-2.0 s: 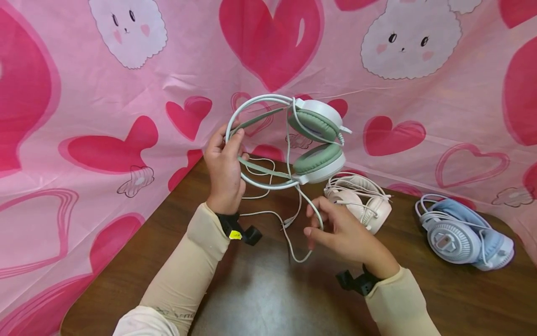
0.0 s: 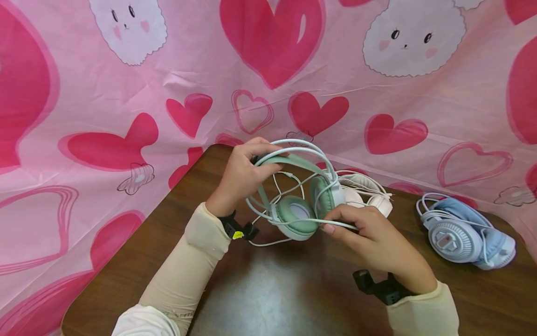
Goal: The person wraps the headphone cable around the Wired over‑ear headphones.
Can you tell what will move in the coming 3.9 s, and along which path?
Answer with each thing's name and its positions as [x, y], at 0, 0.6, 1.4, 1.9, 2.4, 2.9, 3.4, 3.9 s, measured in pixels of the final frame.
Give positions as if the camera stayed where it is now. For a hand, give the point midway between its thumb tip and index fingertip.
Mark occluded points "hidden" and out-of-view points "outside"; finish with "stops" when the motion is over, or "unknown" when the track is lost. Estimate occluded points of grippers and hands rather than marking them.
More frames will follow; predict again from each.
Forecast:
green and white wired headphones: [300, 189] [301, 195] [297, 185] [301, 198] [303, 202] [304, 205] [306, 210] [315, 224]
left hand: [284, 157] [285, 163] [275, 154] [285, 167] [284, 174] [282, 175] [280, 176] [279, 179]
right hand: [325, 232] [335, 234] [346, 228] [351, 222] [354, 221] [356, 221] [360, 222] [374, 227]

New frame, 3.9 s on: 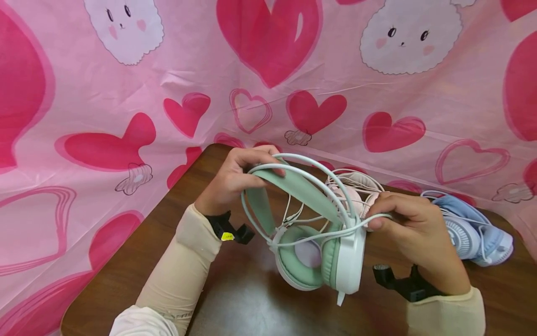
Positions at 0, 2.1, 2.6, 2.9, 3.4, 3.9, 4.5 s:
green and white wired headphones: [312, 222] [359, 227] [357, 201] [355, 192] [350, 172] [342, 163] [329, 149]
left hand: [276, 178] [294, 160] [285, 151] [282, 149] [273, 148] [271, 142] [259, 138]

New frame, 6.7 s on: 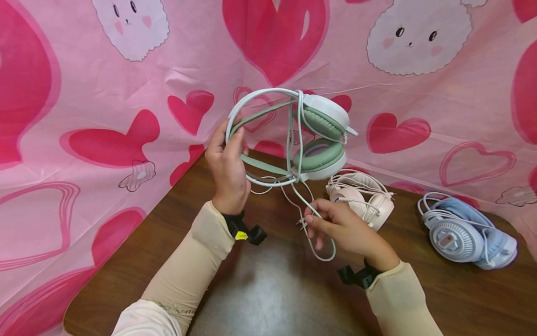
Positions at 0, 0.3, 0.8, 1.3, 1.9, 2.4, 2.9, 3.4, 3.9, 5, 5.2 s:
green and white wired headphones: [294, 136] [294, 136] [292, 138] [294, 143] [298, 149] [302, 161] [294, 161] [298, 174] [306, 187] [312, 202] [314, 206]
left hand: [239, 118] [240, 120] [245, 122] [254, 126] [260, 131] [270, 137] [263, 136] [274, 145] [284, 160] [286, 174] [288, 176]
right hand: [307, 224] [308, 225] [311, 227] [315, 227] [323, 227] [336, 229] [347, 232] [360, 233] [365, 227] [375, 219] [376, 220]

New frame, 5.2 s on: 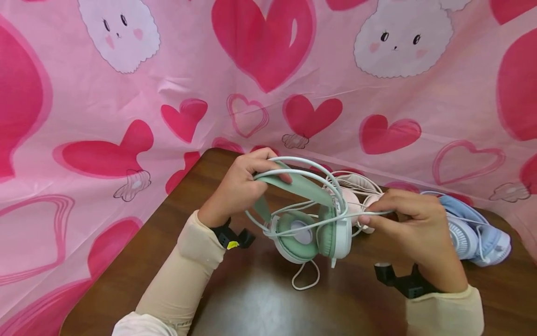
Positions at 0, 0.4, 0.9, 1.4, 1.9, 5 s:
green and white wired headphones: [305, 209] [307, 212] [311, 221] [317, 235] [323, 251] [332, 174]
left hand: [279, 180] [278, 181] [280, 184] [280, 191] [283, 197] [265, 152]
right hand: [365, 220] [368, 219] [373, 223] [378, 231] [374, 238] unknown

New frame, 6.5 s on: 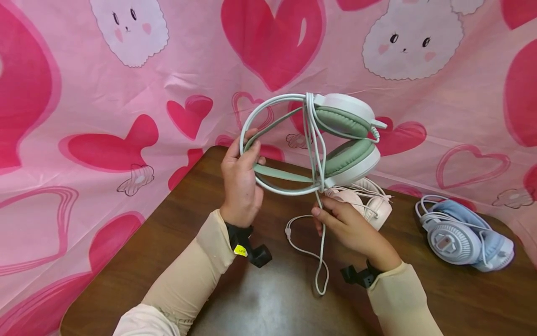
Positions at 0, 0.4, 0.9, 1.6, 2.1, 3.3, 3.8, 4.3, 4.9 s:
green and white wired headphones: [314, 144] [308, 145] [306, 150] [300, 153] [300, 156] [301, 168] [301, 186] [305, 194] [307, 201]
left hand: [256, 133] [256, 133] [261, 136] [281, 147] [279, 147] [282, 157] [289, 168] [289, 171] [287, 177]
right hand: [317, 220] [313, 222] [311, 229] [311, 232] [316, 231] [327, 232] [337, 229] [356, 223] [367, 225]

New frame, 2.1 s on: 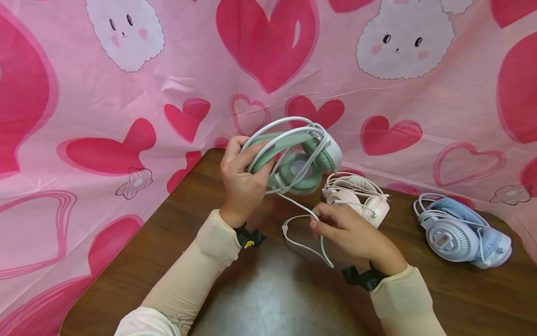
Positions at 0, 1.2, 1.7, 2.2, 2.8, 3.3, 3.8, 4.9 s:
green and white wired headphones: [295, 156] [296, 168] [297, 185] [300, 193] [303, 200] [303, 203] [303, 208] [316, 244]
left hand: [274, 147] [277, 157] [285, 168] [285, 171] [282, 176] [283, 181] [281, 182] [284, 198]
right hand: [313, 230] [323, 230] [333, 228] [352, 222] [362, 223] [364, 221] [368, 220] [371, 231]

